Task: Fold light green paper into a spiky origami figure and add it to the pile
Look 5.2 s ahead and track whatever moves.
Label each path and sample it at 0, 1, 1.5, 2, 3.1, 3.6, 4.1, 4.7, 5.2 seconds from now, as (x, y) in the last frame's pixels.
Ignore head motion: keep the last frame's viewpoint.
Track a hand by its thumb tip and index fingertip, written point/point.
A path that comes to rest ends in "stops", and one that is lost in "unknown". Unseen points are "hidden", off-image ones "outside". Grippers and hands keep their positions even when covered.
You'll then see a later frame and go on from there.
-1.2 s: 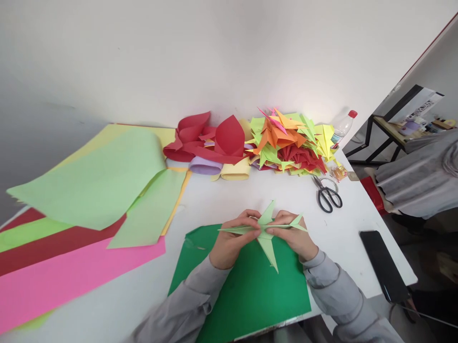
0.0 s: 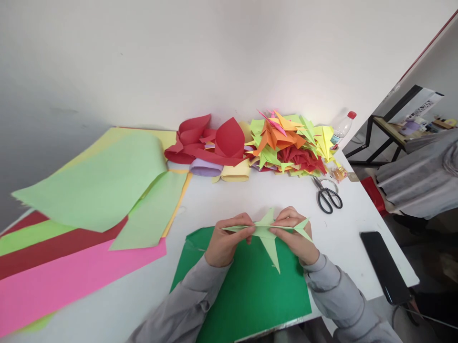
light green origami airplane: (265, 228) (263, 230) (253, 221) stops
left hand: (256, 228)/(255, 229) (259, 232)/(257, 229) (245, 222)/(241, 220) (243, 222)/(240, 220) (246, 222)/(243, 219) (247, 223)/(243, 221) (247, 222)/(244, 221) (247, 223)/(243, 221) (244, 222)/(239, 220)
right hand: (270, 229)/(269, 226) (267, 231)/(265, 231) (311, 215)/(290, 213) (290, 222)/(286, 215) (279, 223)/(277, 216) (279, 219)/(278, 217) (278, 221)/(277, 221) (281, 219)/(280, 223) (279, 219)/(278, 217)

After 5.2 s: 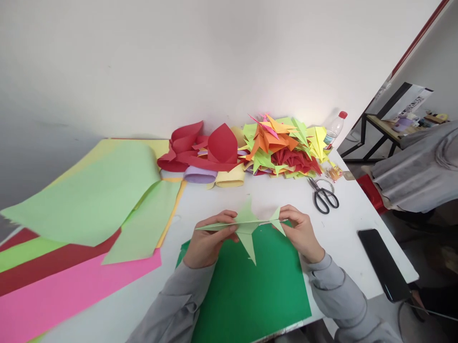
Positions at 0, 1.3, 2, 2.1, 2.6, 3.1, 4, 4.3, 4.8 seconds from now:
light green origami airplane: (247, 224) (246, 222) (248, 225) (249, 226) (249, 227) (250, 227) (253, 229) (256, 232) (258, 228)
left hand: (238, 228)/(234, 225) (237, 226)/(233, 224) (241, 228)/(237, 226) (243, 230)/(239, 227) (244, 230)/(239, 227) (245, 231)/(239, 228) (248, 230)/(244, 227) (252, 234)/(248, 230) (251, 236)/(250, 222)
right hand: (274, 223)/(273, 221) (276, 219)/(276, 217) (285, 210)/(281, 215) (284, 211)/(281, 214) (289, 205)/(285, 211) (288, 206)/(284, 208) (258, 237)/(258, 228) (259, 234)/(258, 231) (265, 229)/(268, 228)

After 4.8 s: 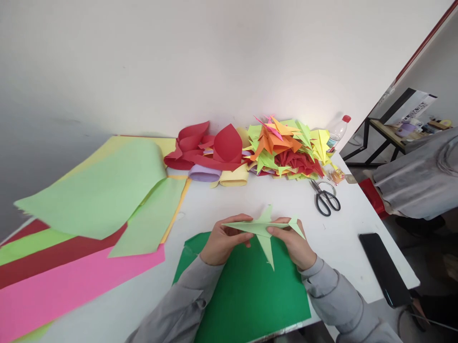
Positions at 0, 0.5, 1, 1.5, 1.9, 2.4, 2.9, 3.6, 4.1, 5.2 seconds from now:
light green origami airplane: (261, 228) (262, 227) (263, 225) (265, 226) (265, 227) (268, 223) (269, 221) (273, 218) (265, 226) (263, 227)
left hand: (254, 235)/(253, 221) (254, 230)/(252, 230) (257, 232)/(252, 228) (265, 235)/(263, 232) (263, 233)/(260, 241) (250, 222)/(247, 238) (247, 221)/(242, 240) (228, 212)/(232, 232) (263, 234)/(264, 240) (262, 232)/(260, 244)
right hand: (268, 228)/(270, 227) (268, 229)/(267, 228) (265, 230)/(267, 224) (265, 232)/(268, 228) (267, 231)/(271, 234) (273, 223)/(279, 227) (275, 221)/(279, 221) (279, 218)/(283, 217) (267, 232)/(271, 235) (275, 222)/(271, 227)

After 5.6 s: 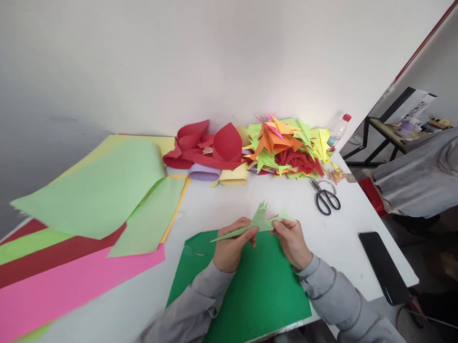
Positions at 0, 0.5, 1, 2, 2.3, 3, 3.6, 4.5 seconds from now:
light green origami airplane: (259, 222) (260, 222) (263, 224) (264, 221) (263, 218) (261, 224) (263, 224) (272, 215)
left hand: (259, 227)/(256, 240) (259, 227)/(255, 241) (262, 230)/(258, 242) (251, 222)/(255, 233) (250, 221)/(255, 219) (253, 226)/(254, 219) (256, 227)/(255, 218) (247, 217)/(249, 214)
right hand: (272, 224)/(270, 227) (266, 226)/(269, 236) (269, 225)/(272, 232) (271, 221)/(275, 233) (279, 216)/(270, 216) (270, 225)/(272, 225) (268, 227)/(269, 227) (277, 220)/(276, 226)

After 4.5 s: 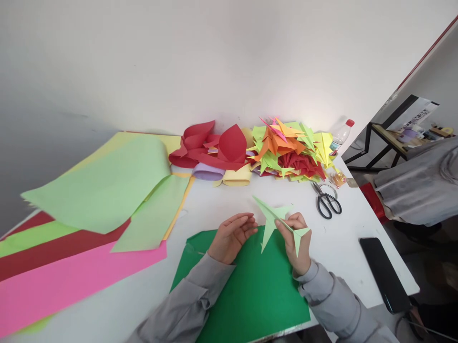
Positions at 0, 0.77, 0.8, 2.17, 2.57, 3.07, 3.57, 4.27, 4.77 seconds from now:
light green origami airplane: (274, 216) (281, 212) (281, 212) (291, 202) (290, 204) (262, 224) stops
left hand: (249, 217)/(251, 215) (248, 217)/(250, 215) (249, 217)/(251, 215) (258, 220)/(257, 219) (256, 221)/(254, 218) (256, 222)/(258, 219) (255, 226)/(259, 221) (255, 228)/(258, 221) (254, 225)/(258, 214)
right hand: (279, 221)/(277, 228) (287, 217)/(286, 226) (287, 217)/(285, 226) (296, 208)/(294, 214) (294, 209)/(292, 216) (267, 230)/(265, 229) (267, 228)/(268, 234) (269, 229)/(266, 224) (266, 231)/(263, 224)

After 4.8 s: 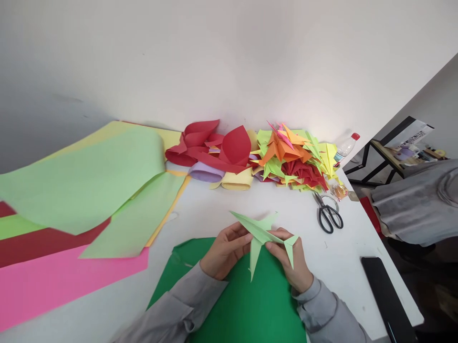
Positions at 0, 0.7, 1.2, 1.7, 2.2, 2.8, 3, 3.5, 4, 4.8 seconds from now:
light green origami airplane: (260, 233) (259, 236) (261, 235) (264, 235) (264, 235) (266, 234) (255, 229) (256, 230) (249, 237) (258, 229)
left hand: (254, 236)/(258, 224) (253, 235)/(252, 232) (258, 236)/(252, 235) (264, 240)/(256, 234) (265, 239)/(258, 246) (259, 233)/(259, 234) (249, 226)/(249, 228) (249, 232)/(252, 231) (264, 249)/(260, 238) (249, 229)/(254, 224)
right hand: (267, 244)/(263, 235) (265, 245)/(258, 241) (264, 245)/(260, 247) (265, 241)/(267, 245) (267, 240)/(268, 248) (267, 241)/(265, 244) (269, 244)/(270, 241) (275, 240)/(275, 243) (269, 246)/(270, 245) (271, 247)/(267, 246)

